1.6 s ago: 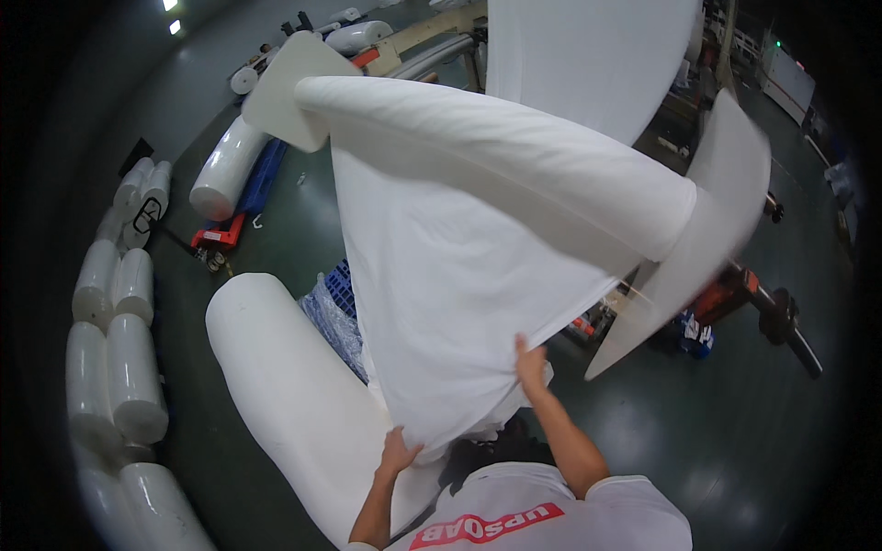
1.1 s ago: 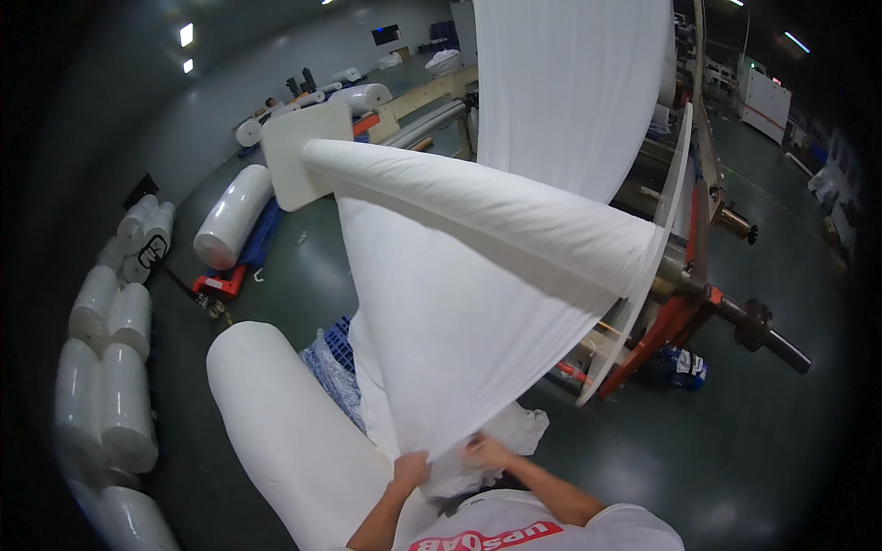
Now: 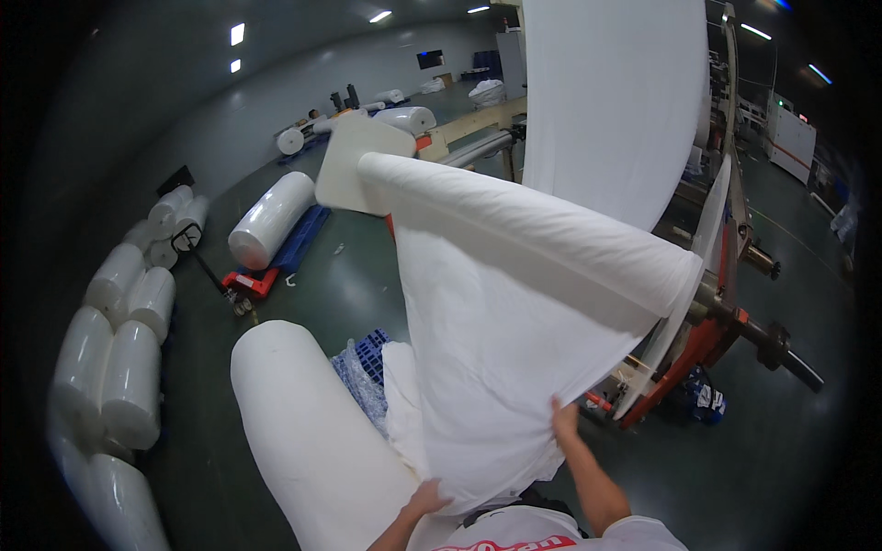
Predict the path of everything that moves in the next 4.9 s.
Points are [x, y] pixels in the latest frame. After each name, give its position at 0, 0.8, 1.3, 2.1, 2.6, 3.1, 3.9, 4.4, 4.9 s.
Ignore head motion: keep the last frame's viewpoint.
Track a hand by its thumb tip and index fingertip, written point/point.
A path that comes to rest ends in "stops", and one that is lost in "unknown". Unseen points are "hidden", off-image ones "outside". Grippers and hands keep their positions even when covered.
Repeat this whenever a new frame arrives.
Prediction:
white fabric sheet: [489, 358] [510, 352] [509, 366] [497, 376] [495, 371] [528, 363] [521, 368] [506, 367] [499, 373]
left hand: [452, 498]/[439, 481] [470, 484]/[455, 471] [438, 515]/[431, 507] [428, 520]/[419, 506] [458, 479]/[455, 478] [519, 450]/[507, 441] [499, 461]/[492, 456] [470, 470]/[458, 460] [429, 516]/[424, 509]
right hand: [552, 398]/[557, 397] [540, 412]/[544, 418] [546, 415]/[546, 420] [580, 388]/[575, 390] [481, 492]/[490, 484] [474, 476]/[473, 472] [461, 508]/[466, 504] [528, 425]/[536, 419] [581, 391]/[578, 394]

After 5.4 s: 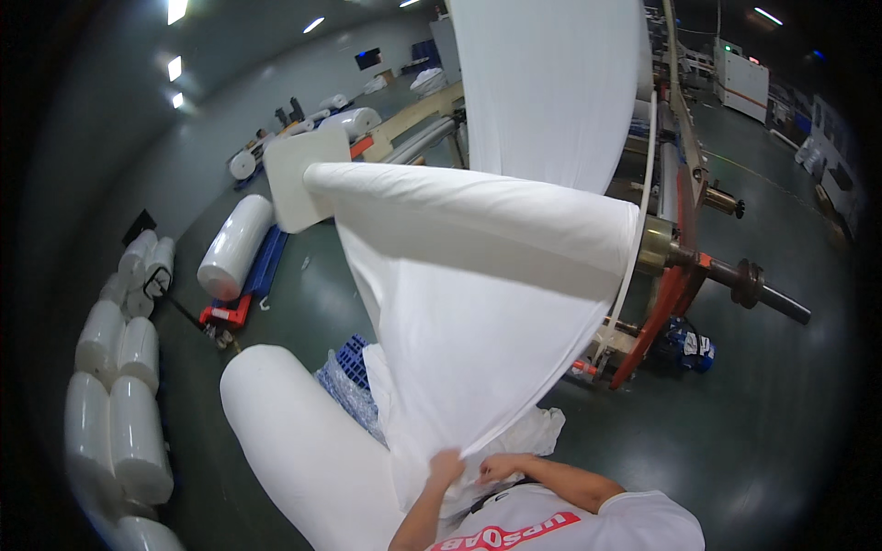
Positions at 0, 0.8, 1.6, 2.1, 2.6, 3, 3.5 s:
white fabric sheet: [475, 344] [468, 350] [467, 360] [472, 354] [503, 339] [475, 360] [473, 351]
left hand: [461, 458]/[458, 458] [435, 505]/[432, 501] [423, 515]/[416, 513] [445, 485]/[444, 485] [514, 425]/[506, 416] [418, 516]/[412, 510] [457, 464]/[451, 463]
right hand: [477, 480]/[484, 474] [507, 402]/[516, 403] [546, 357]/[541, 367] [488, 468]/[495, 457] [480, 455]/[478, 445] [550, 352]/[549, 349] [477, 487]/[486, 480]

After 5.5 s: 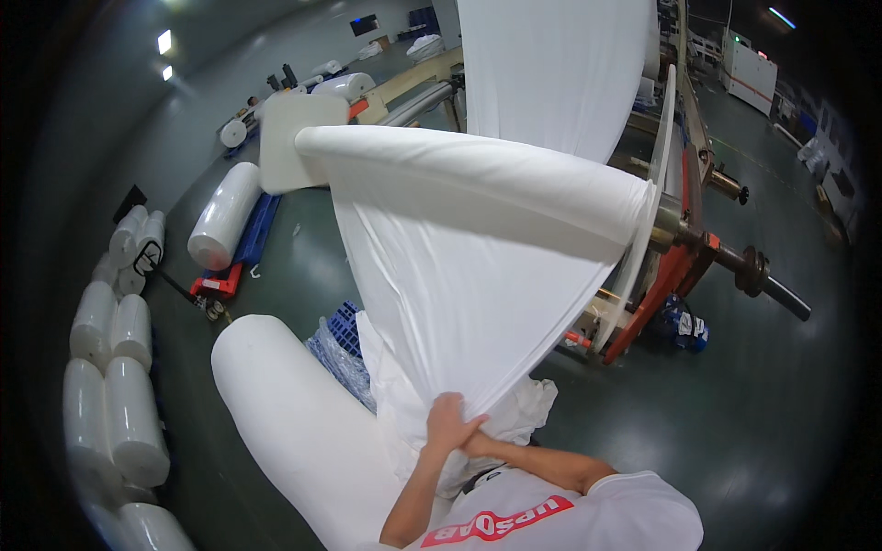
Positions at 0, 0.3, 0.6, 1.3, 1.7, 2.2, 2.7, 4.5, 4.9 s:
white fabric sheet: [462, 310] [428, 337] [440, 315] [425, 318] [429, 329] [416, 327] [434, 330] [429, 315] [435, 318]
left hand: [461, 420]/[446, 409] [402, 499]/[400, 494] [450, 426]/[435, 420] [432, 433]/[412, 426] [408, 496]/[405, 491] [448, 432]/[441, 425] [414, 443]/[395, 434] [419, 455]/[418, 451] [426, 447]/[409, 435]
right hand: [443, 439]/[442, 427] [489, 373]/[492, 373] [456, 413]/[458, 400] [457, 404]/[461, 398] [483, 399]/[483, 394] [445, 504]/[439, 494] [478, 371]/[482, 358] [457, 459]/[461, 443] [470, 374]/[474, 368]

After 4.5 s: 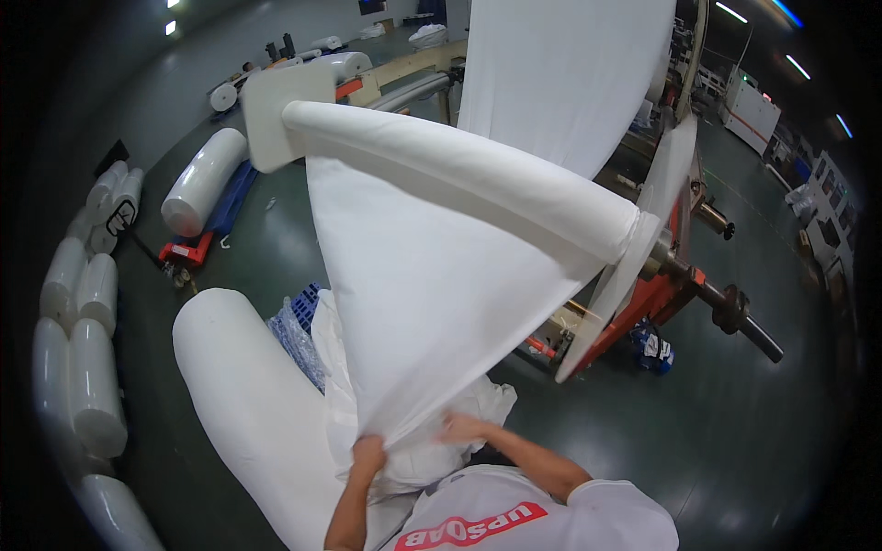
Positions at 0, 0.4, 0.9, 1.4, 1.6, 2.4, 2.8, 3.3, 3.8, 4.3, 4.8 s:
white fabric sheet: [427, 303] [433, 307] [425, 328] [429, 312] [433, 321] [432, 324] [433, 310] [469, 296] [434, 321] [415, 320] [429, 316]
left hand: [394, 442]/[393, 438] [404, 437]/[388, 422] [361, 476]/[357, 467] [404, 426]/[398, 422] [359, 472]/[349, 464] [366, 464]/[350, 453] [386, 444]/[381, 439] [438, 424]/[419, 405] [366, 456]/[354, 446] [354, 468]/[348, 459] [403, 429]/[395, 423]
right hand: [431, 453]/[437, 437] [460, 370]/[464, 364] [491, 349]/[491, 344] [419, 459]/[420, 448] [498, 343]/[499, 339] [481, 346]/[485, 344] [427, 458]/[429, 443] [405, 449]/[401, 439] [468, 362]/[473, 363] [469, 375]/[475, 367] [408, 458]/[408, 443]

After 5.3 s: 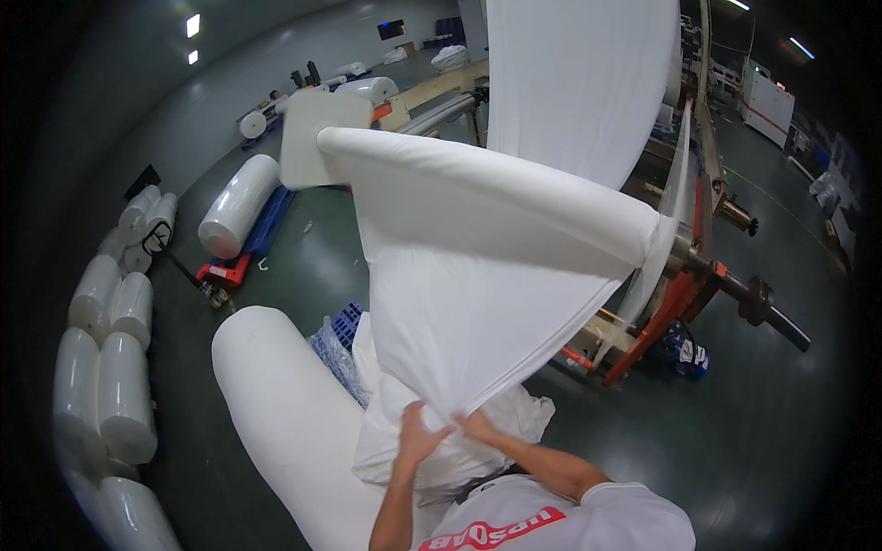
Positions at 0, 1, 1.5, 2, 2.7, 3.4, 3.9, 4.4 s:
white fabric sheet: [462, 324] [467, 325] [471, 323] [463, 349] [458, 328] [449, 333] [459, 316] [477, 319]
left hand: [450, 433]/[424, 408] [405, 463]/[402, 459] [460, 431]/[444, 418] [394, 486]/[366, 470] [398, 495]/[381, 483] [399, 496]/[387, 487] [415, 455]/[413, 450] [464, 423]/[450, 414]
right hand: [456, 413]/[460, 403] [460, 440]/[465, 429] [441, 445]/[440, 436] [512, 352]/[515, 347] [522, 345]/[521, 344] [514, 353]/[517, 349] [456, 442]/[458, 426] [445, 435]/[442, 421]

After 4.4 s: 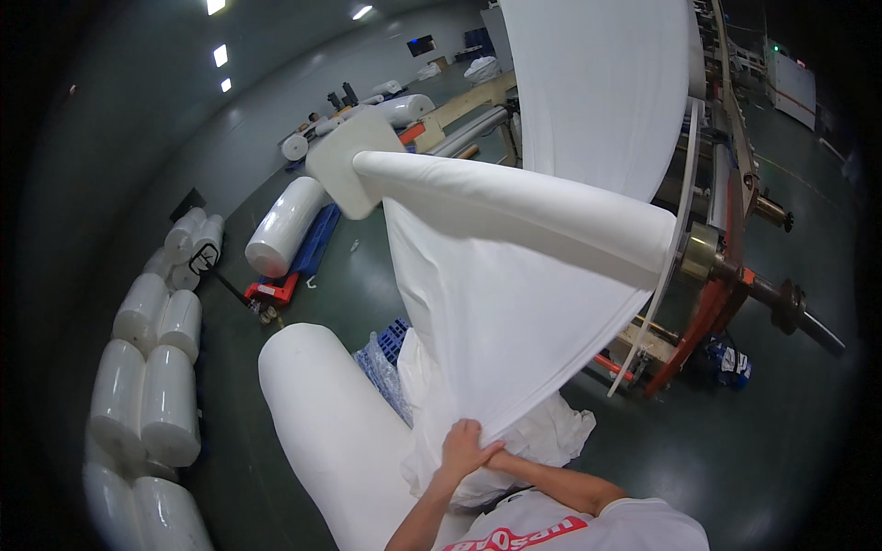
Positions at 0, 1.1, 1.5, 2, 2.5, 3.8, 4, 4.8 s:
white fabric sheet: [503, 337] [482, 367] [497, 346] [472, 364] [474, 357] [485, 345] [479, 360] [480, 353]
left hand: [487, 440]/[475, 431] [415, 508]/[402, 501] [490, 441]/[476, 431] [436, 471]/[416, 461] [416, 491]/[408, 485] [445, 452]/[440, 449] [407, 494]/[397, 489] [412, 486]/[394, 471]
right hand: [470, 451]/[469, 438] [540, 370]/[541, 368] [465, 469]/[467, 457] [521, 387]/[528, 380] [524, 397]/[531, 387] [466, 467]/[469, 456] [537, 372]/[538, 373] [540, 369]/[543, 367]

